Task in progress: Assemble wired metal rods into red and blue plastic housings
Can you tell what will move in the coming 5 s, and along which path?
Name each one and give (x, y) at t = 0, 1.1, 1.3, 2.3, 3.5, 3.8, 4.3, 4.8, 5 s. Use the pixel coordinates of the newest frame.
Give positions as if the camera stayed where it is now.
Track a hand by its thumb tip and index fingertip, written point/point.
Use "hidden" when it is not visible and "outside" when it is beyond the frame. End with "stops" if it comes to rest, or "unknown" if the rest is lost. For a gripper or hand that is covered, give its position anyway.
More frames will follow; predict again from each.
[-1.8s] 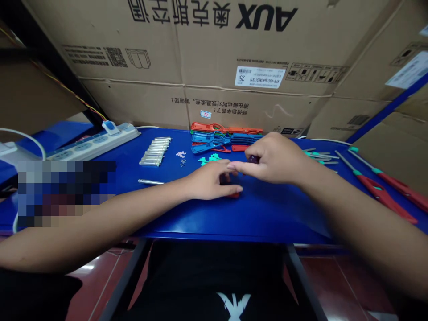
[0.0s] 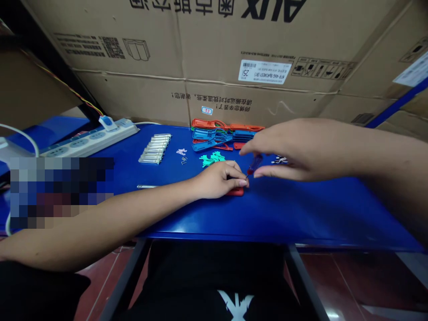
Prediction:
assembled red utility lighter: (233, 192) (234, 188) (234, 187) (235, 187) (234, 188) (227, 188) (216, 189) (210, 189) (210, 189)
left hand: (248, 184)/(249, 189) (242, 197)/(244, 184) (245, 196)/(246, 184) (242, 197)/(243, 183) (242, 197)/(242, 185) (230, 199)/(231, 185) (205, 202)/(217, 185) (191, 205)/(209, 184) (187, 202)/(203, 185)

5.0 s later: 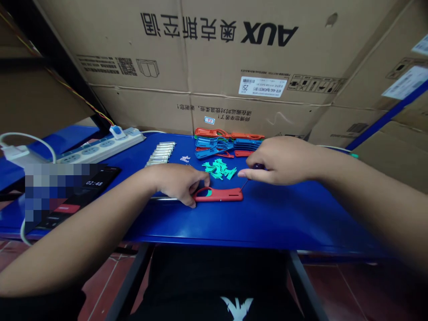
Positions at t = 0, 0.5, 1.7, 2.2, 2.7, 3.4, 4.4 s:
assembled red utility lighter: (213, 194) (225, 190) (358, 185) (393, 188) (387, 192) (393, 191) hidden
small screwdriver: (253, 171) (269, 182) (277, 183) stops
blue plastic housing half: (213, 152) (213, 152) (213, 152) (213, 152) (213, 152) (217, 146) (221, 137)
left hand: (191, 207)/(206, 191) (212, 190)/(222, 184) (239, 238)/(239, 233) (238, 232)/(240, 229) (238, 215)/(237, 212) (219, 156)/(207, 156) (218, 142)/(215, 136)
right hand: (241, 172)/(263, 176) (272, 186)/(276, 185) (350, 191)/(360, 177) (389, 194)/(396, 191) (389, 196)/(395, 196) (312, 144)/(308, 145) (308, 169)/(308, 168)

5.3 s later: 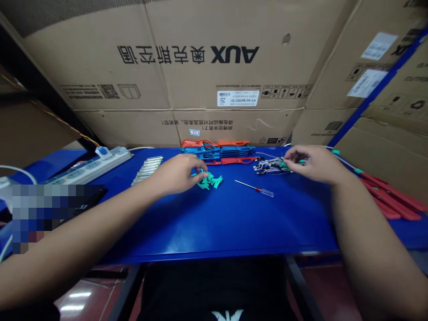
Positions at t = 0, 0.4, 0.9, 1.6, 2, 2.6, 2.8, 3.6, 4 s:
red plastic housing half: (204, 162) (204, 162) (204, 162) (204, 162) (204, 162) (202, 162) (203, 162) (203, 195) (208, 205)
wired metal rod with green collar: hidden hidden hidden (296, 164) (292, 161) (264, 201) (263, 203) (244, 204) (244, 204)
left hand: (206, 175)/(206, 173) (202, 178)/(201, 176) (200, 177)/(198, 176) (198, 175)/(196, 175) (199, 177)/(197, 175) (191, 167)/(191, 166) (193, 166)/(194, 165) (190, 198)/(193, 199) (196, 210)/(196, 207)
right hand: (286, 163)/(286, 162) (287, 168)/(283, 167) (287, 165)/(287, 164) (290, 157)/(291, 158) (290, 159)/(288, 158) (266, 205)/(255, 206) (265, 206)/(255, 207) (238, 198)/(233, 196) (238, 203)/(239, 203)

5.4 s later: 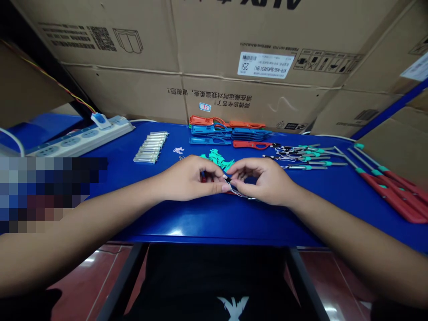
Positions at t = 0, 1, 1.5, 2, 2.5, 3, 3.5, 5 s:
wired metal rod with green collar: (246, 193) (255, 196) (244, 187) (240, 184) (239, 185) (239, 185) (251, 192) (247, 189)
left hand: (229, 191)/(226, 191) (226, 181)/(226, 184) (225, 187)/(223, 189) (211, 190)/(218, 184) (211, 190)/(219, 184) (216, 183)/(219, 183) (217, 183)/(226, 190) (217, 182)/(223, 192)
right hand: (232, 186)/(228, 178) (242, 208)/(241, 208) (230, 188)/(220, 182) (226, 184)/(218, 184) (227, 184)/(218, 184) (226, 183)/(219, 188) (243, 196)/(238, 194) (238, 191)/(228, 194)

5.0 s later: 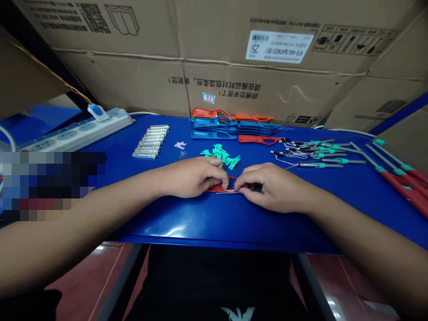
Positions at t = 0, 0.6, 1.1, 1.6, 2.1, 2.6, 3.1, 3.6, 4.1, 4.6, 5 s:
wired metal rod with green collar: (254, 188) (253, 195) (261, 188) (259, 186) (260, 185) (260, 185) (264, 187) (264, 188) (273, 187) (262, 186) (261, 185)
left hand: (220, 181)/(227, 191) (216, 189)/(226, 194) (221, 200)/(228, 194) stops
right hand: (243, 190)/(232, 193) (245, 200)/(238, 198) (256, 195)/(248, 189) (258, 189)/(248, 191) (255, 185)/(251, 189) (256, 187)/(252, 189) (261, 194)/(256, 190) (259, 197)/(264, 192) (267, 196)/(261, 187) (258, 188)/(249, 191) (256, 186)/(248, 190)

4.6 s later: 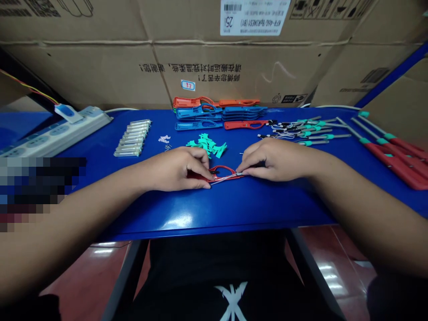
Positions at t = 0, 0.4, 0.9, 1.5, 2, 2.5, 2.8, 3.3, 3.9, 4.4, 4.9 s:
wired metal rod with green collar: (249, 170) (248, 170) (249, 170) (250, 172) (249, 171) (249, 173) (249, 174) (242, 177) (245, 177) (240, 180) (240, 180)
left hand: (208, 188)/(219, 183) (209, 187)/(220, 182) (209, 188)/(220, 183) (209, 187)/(219, 184) (209, 187)/(220, 183) (210, 187)/(219, 183) (210, 187)/(217, 184) (210, 188)/(218, 187) (210, 189)/(218, 185) (207, 165)/(210, 167) (217, 167)/(214, 166)
right hand: (245, 173)/(238, 177) (243, 171)/(237, 176) (242, 171)/(238, 174) (245, 178)/(238, 175) (245, 173)/(238, 177) (245, 176)/(242, 178) (245, 180)/(232, 182) (238, 183)/(232, 185) (236, 186)/(230, 183) (232, 153)/(220, 141) (222, 158)/(211, 153)

